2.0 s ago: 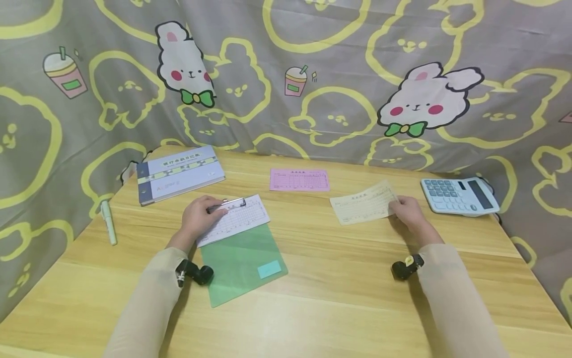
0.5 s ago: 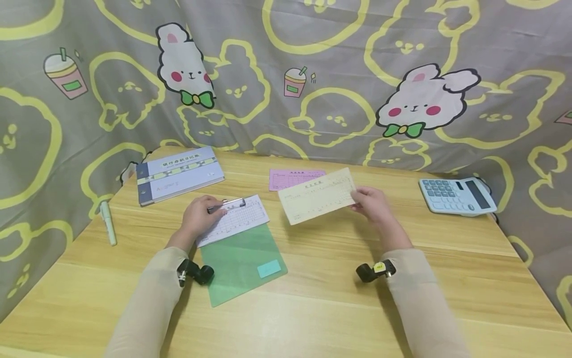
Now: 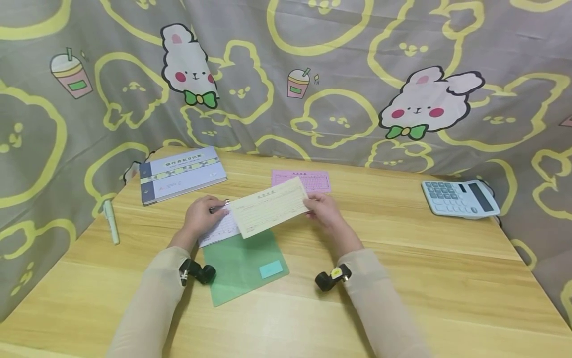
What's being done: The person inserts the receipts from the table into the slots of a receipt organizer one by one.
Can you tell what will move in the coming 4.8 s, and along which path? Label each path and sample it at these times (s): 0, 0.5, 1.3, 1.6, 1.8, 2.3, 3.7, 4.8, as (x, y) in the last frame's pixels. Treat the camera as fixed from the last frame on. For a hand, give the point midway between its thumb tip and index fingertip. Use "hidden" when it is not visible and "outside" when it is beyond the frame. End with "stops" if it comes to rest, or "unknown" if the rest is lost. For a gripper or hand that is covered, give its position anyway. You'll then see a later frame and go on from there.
yellow receipt: (269, 207) (234, 222) (230, 226) (229, 226) (230, 226) (232, 227) (233, 222) (234, 219)
right hand: (303, 201) (269, 212) (264, 217) stops

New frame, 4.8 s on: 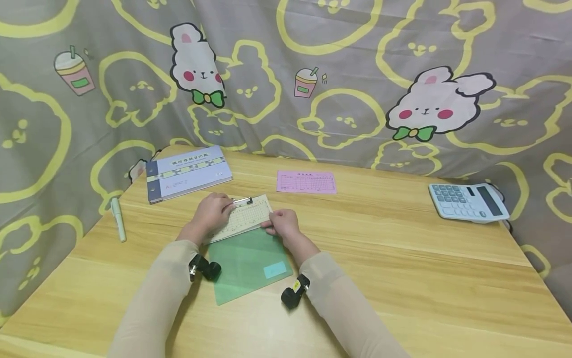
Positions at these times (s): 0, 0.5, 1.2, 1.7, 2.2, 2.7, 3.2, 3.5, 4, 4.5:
pink receipt: (307, 182) (307, 182) (307, 182) (306, 182) (304, 195) (305, 202) (305, 201) (304, 200) (309, 199) (314, 200)
right hand: (268, 218) (271, 218) (315, 180) (332, 180) (332, 197) (334, 197) (331, 200) (332, 200) (336, 199) (342, 198)

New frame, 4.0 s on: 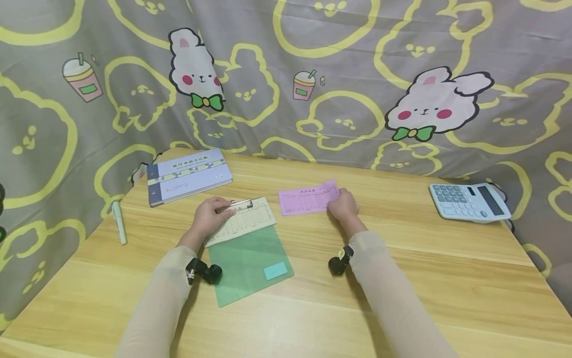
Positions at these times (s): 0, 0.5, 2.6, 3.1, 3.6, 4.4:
pink receipt: (309, 200) (314, 201) (235, 220) (236, 227) (239, 233) (240, 226)
right hand: (336, 199) (342, 199) (271, 217) stops

